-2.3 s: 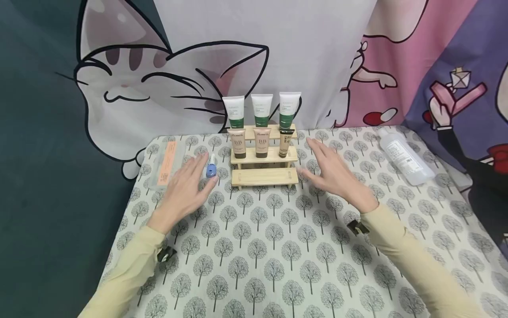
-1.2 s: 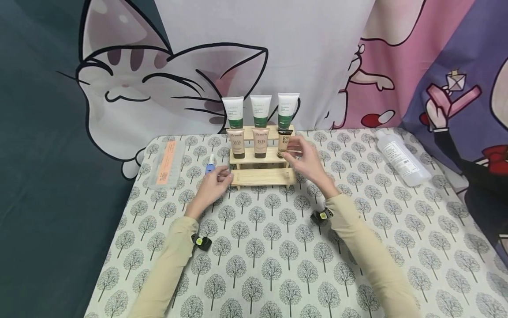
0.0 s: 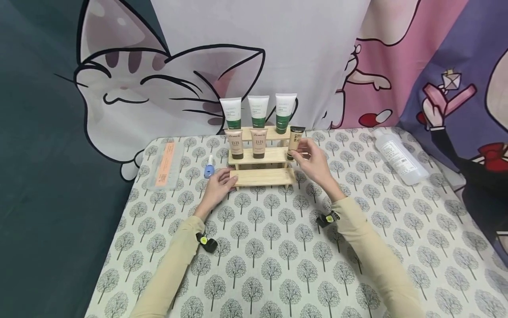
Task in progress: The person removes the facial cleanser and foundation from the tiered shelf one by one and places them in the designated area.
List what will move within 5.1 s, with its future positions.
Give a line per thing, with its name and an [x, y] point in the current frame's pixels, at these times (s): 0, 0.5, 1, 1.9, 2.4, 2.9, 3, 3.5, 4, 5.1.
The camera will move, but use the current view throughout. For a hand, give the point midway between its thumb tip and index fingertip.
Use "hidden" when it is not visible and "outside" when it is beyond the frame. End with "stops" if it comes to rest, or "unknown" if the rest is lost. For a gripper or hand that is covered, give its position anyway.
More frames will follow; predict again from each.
slim gold foundation tube with black cap: [294, 142] [308, 149] [313, 164] [310, 179] [310, 181] stops
right hand: [293, 149] [306, 157] [313, 171] [310, 186] [312, 184] [317, 180] [317, 176] [298, 155] [273, 144] [267, 144]

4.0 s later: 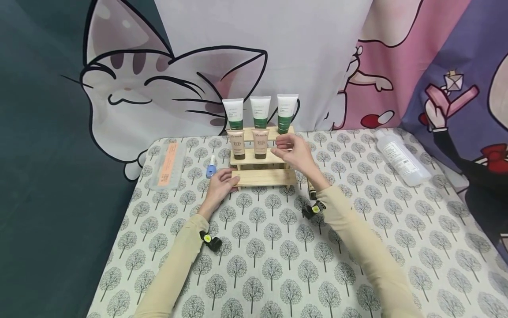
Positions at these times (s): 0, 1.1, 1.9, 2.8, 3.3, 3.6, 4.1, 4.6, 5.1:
peach BB cream tube: [260, 143] [267, 139] [294, 138] [325, 152] [330, 166] [331, 174] [330, 180] [331, 185] [331, 185]
right hand: [274, 145] [269, 144] [295, 144] [327, 157] [332, 171] [333, 179] [334, 184] [339, 179] [327, 159]

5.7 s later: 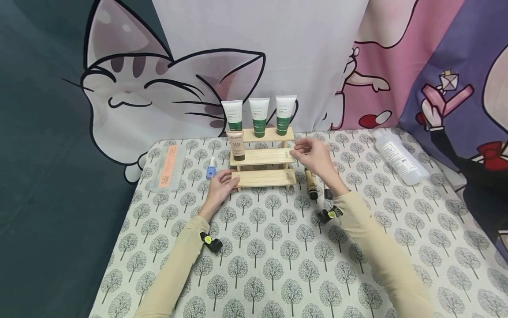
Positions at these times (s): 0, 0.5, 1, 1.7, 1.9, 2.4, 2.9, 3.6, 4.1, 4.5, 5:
peach BB cream tube: [237, 146] [237, 146] [237, 146] [236, 147] [239, 145] [247, 144] [256, 145] [281, 146] [297, 150] [313, 156] [331, 160]
right hand: [293, 148] [269, 147] [247, 147] [237, 149] [239, 150] [246, 149] [255, 151] [282, 152] [298, 156] [314, 161] [334, 164]

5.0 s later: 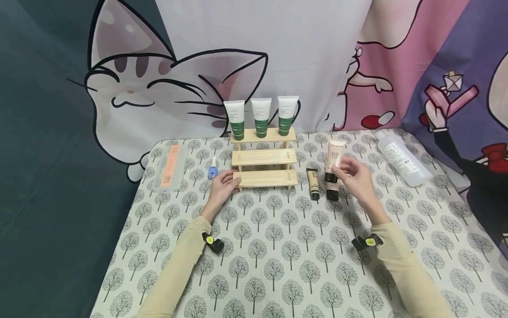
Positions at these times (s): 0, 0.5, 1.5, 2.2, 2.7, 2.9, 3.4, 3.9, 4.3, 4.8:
peach BB cream tube: [333, 161] [347, 167] [353, 186] [354, 181] stops
white and green facial cleanser tube: [287, 115] [287, 115] [287, 115] [287, 115] [287, 115] [287, 115] [287, 115] [287, 115] [295, 111] [311, 118]
right hand: [336, 164] [351, 171] [358, 187] [348, 156] [330, 136] [321, 130] [298, 121] [286, 122] [294, 118] [311, 125]

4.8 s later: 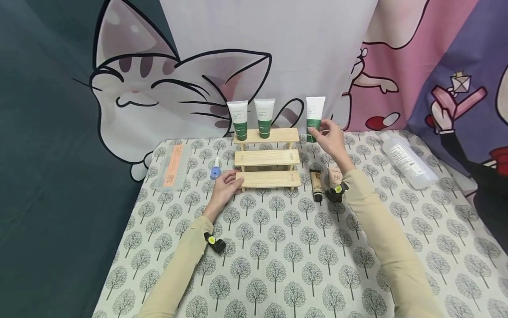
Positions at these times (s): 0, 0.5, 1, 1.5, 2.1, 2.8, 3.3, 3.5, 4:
white and green facial cleanser tube: [314, 118] [316, 136] [312, 148] stops
right hand: [314, 125] [318, 143] [314, 152] [315, 152] [319, 138] [295, 122] [271, 121] [268, 123] [266, 125]

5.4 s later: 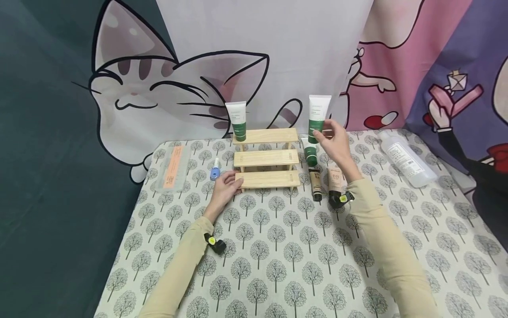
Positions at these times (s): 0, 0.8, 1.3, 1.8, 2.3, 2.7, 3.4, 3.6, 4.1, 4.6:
white and green facial cleanser tube: [317, 118] [335, 129] [333, 138] [328, 145] [330, 148] stops
right hand: [318, 127] [335, 138] [335, 145] [333, 150] [335, 150] [336, 139] [304, 124] [292, 124] [263, 125] [242, 127]

